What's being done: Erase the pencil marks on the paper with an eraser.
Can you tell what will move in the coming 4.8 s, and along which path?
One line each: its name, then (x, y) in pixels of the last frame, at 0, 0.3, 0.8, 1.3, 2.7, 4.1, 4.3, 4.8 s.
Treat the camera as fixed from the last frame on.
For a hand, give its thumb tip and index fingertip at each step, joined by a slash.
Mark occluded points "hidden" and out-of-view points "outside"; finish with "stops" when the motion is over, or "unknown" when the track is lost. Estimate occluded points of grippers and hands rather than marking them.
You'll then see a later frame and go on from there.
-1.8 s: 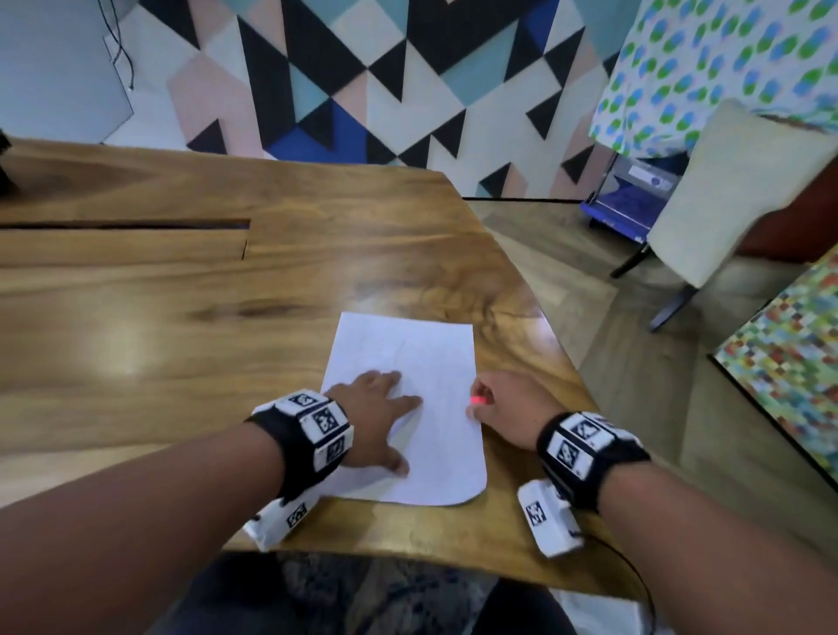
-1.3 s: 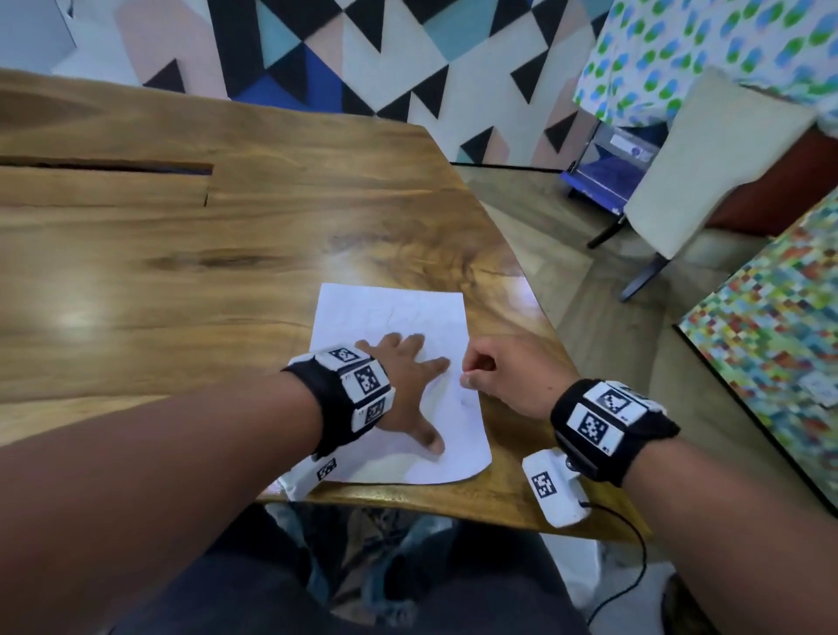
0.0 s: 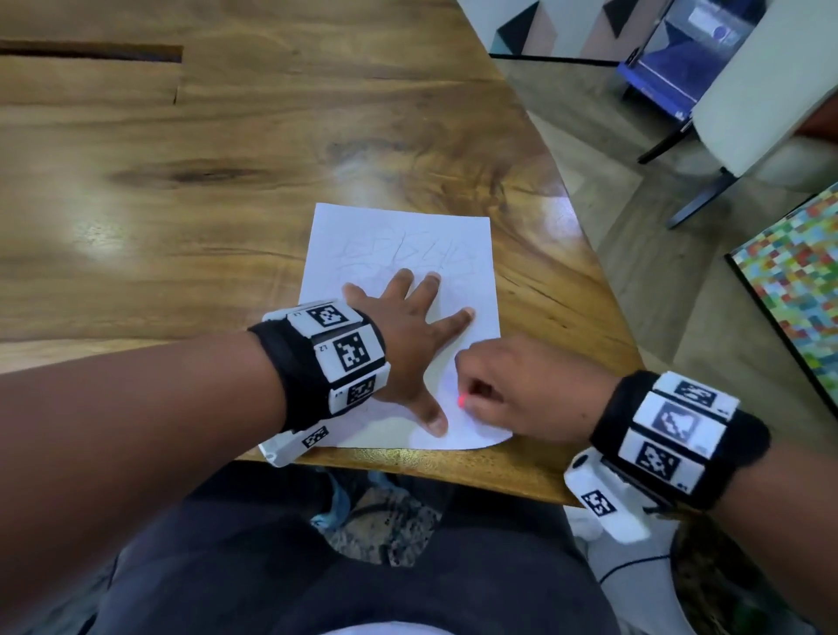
small pink eraser: (461, 401) (459, 418) (446, 388) (453, 396) (467, 413) (461, 324) (428, 411) (460, 322)
left hand: (443, 429)/(471, 304) (443, 428)/(471, 303) (447, 430)/(466, 304) (416, 429)/(458, 309) (413, 432)/(459, 309) (414, 431)/(445, 297) (414, 432)/(446, 299) (400, 434)/(444, 310)
right hand: (461, 399)/(472, 398) (461, 417)/(468, 416) (446, 386)/(457, 385) (459, 397)/(462, 398) (473, 413)/(484, 416) (463, 324)/(477, 326) (430, 410)/(443, 408) (461, 320)/(469, 320)

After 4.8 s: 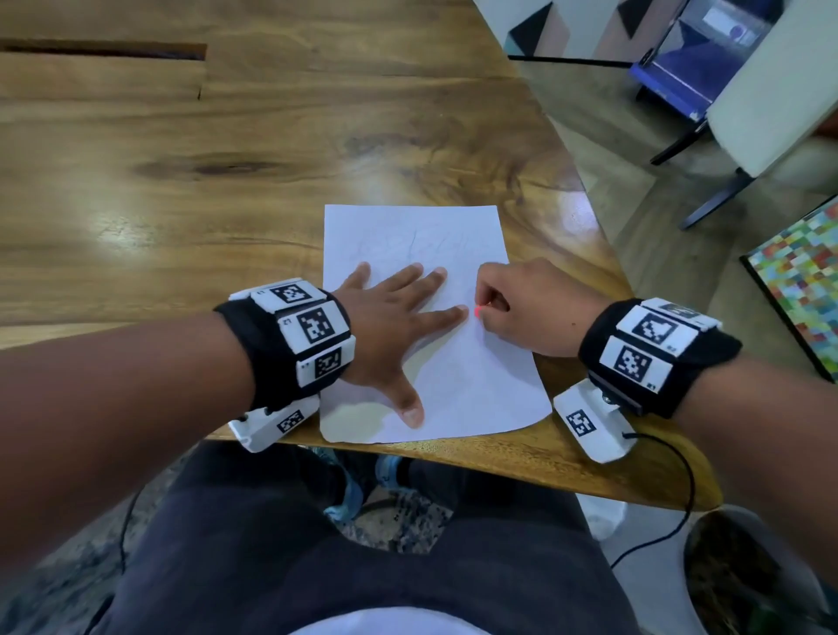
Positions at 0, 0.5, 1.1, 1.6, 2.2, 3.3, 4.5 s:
small pink eraser: (478, 310) (467, 366) (456, 363) (464, 330) (459, 325) (517, 329) (475, 386)
white paper sheet with pencil marks: (420, 314) (429, 316) (428, 316) (429, 317) (430, 317) (459, 315) (472, 317)
left hand: (418, 421)/(462, 300) (433, 421)/(463, 294) (430, 422)/(463, 295) (432, 423)/(463, 297) (431, 425)/(457, 292) (411, 422)/(441, 293) (436, 434)/(473, 302)
right hand: (479, 309)/(486, 310) (469, 361)/(483, 363) (460, 359)/(470, 361) (465, 328)/(475, 332) (465, 322)/(473, 327) (519, 330)/(534, 331) (477, 385)/(496, 389)

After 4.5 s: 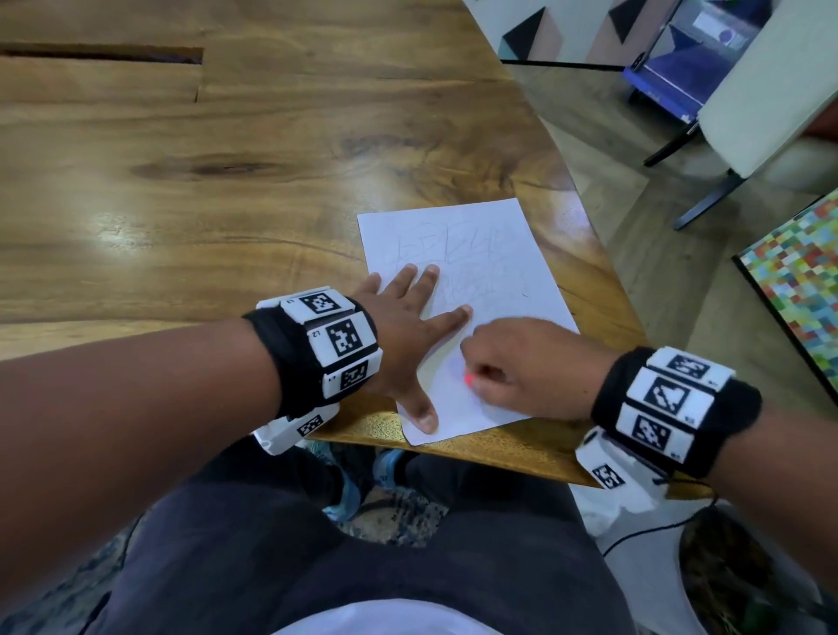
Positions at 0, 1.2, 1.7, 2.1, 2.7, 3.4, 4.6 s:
small pink eraser: (469, 378) (487, 399) (472, 355) (460, 374) (481, 321) (440, 391) (434, 399)
left hand: (432, 427)/(467, 298) (431, 428)/(476, 305) (428, 427)/(470, 301) (430, 428)/(468, 300) (427, 425)/(474, 300) (428, 428)/(466, 296) (420, 437)/(433, 291)
right hand: (471, 378)/(489, 381) (494, 403)/(507, 402) (474, 352)/(490, 351) (464, 371)/(476, 376) (484, 320)/(496, 323) (445, 392)/(456, 392) (434, 400)/(451, 399)

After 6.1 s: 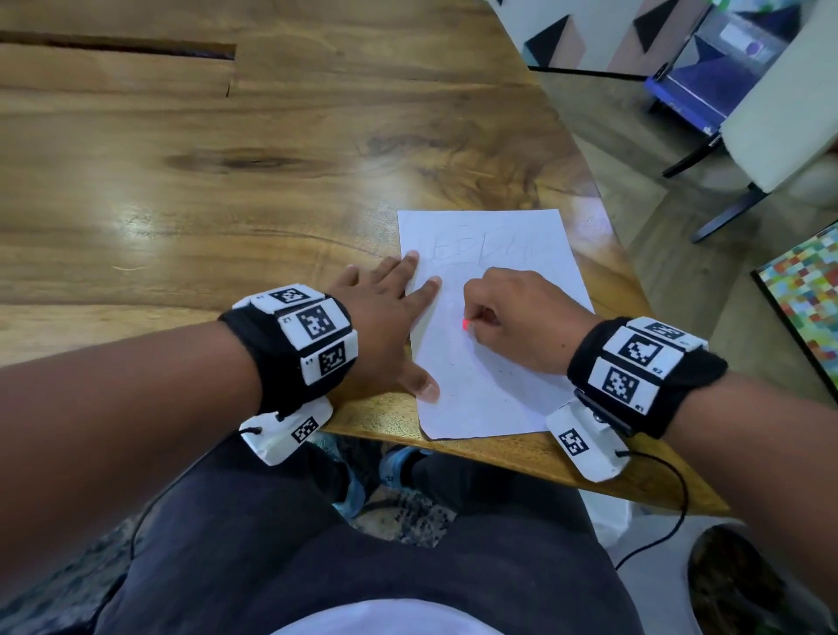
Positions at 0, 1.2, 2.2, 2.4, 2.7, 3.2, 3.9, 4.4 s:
small pink eraser: (466, 323) (444, 384) (440, 348) (463, 303) (452, 361) (482, 326) (503, 322) (496, 343)
white paper sheet with pencil marks: (495, 316) (525, 344) stops
left hand: (439, 394)/(436, 272) (453, 427)/(447, 285) (453, 426)/(449, 292) (453, 426)/(451, 284) (454, 427)/(457, 287) (453, 428)/(472, 302) (453, 428)/(484, 304) (450, 428)/(484, 303)
right hand: (474, 322)/(478, 326) (450, 382)/(461, 386) (450, 340)/(450, 346) (469, 297)/(478, 304) (457, 355)/(461, 360) (490, 321)/(495, 327) (513, 315)/(520, 323) (504, 340)/(513, 345)

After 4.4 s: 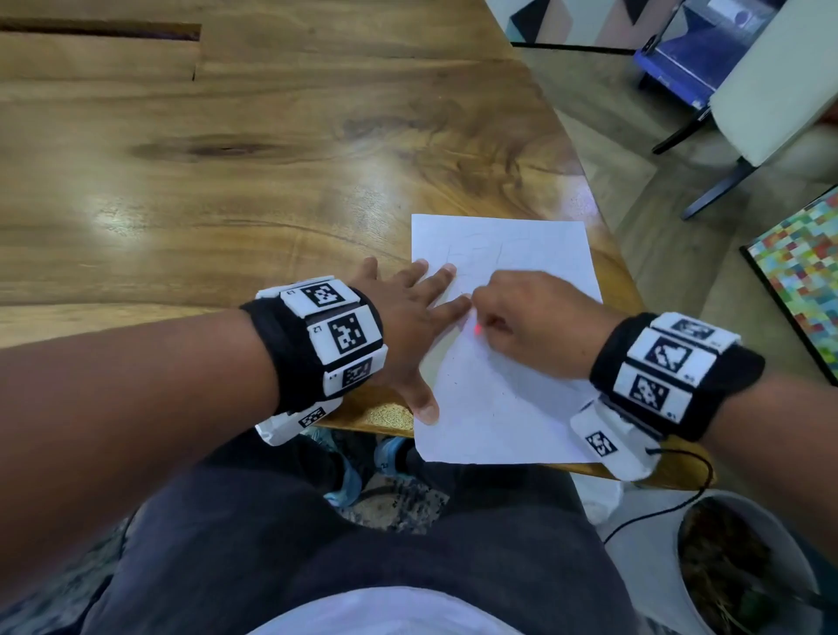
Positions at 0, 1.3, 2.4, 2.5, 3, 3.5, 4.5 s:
small pink eraser: (478, 329) (498, 314) (484, 363) (491, 349) (512, 324) (522, 316) (539, 309)
left hand: (434, 416)/(466, 288) (449, 413)/(484, 295) (446, 417)/(491, 307) (446, 417)/(494, 306) (447, 416)/(496, 296) (474, 398)/(496, 295) (475, 399)/(514, 299)
right hand: (486, 324)/(495, 330) (505, 311)/(508, 317) (492, 353)/(499, 361) (500, 342)/(501, 349) (521, 317)/(526, 327) (532, 313)/(533, 323) (547, 308)/(549, 316)

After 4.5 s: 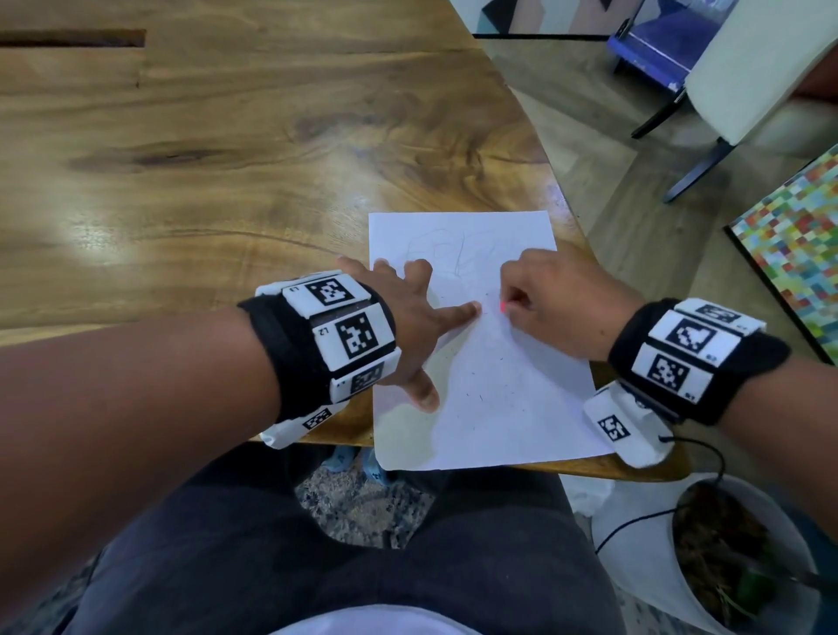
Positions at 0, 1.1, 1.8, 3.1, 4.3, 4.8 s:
small pink eraser: (503, 305) (514, 307) (496, 346) (541, 324) (519, 319) (525, 309)
white paper sheet with pencil marks: (471, 329) (474, 329) (473, 330) (473, 331) (442, 357) (441, 360)
left hand: (440, 403)/(477, 296) (442, 415)/(485, 298) (441, 416)/(487, 295) (442, 420)/(504, 310) (480, 413)/(490, 283) (477, 415)/(489, 284)
right hand: (511, 303)/(513, 312) (521, 306)/(523, 313) (503, 338)/(513, 345) (547, 324)/(551, 331) (526, 314)/(530, 321) (532, 308)/(537, 313)

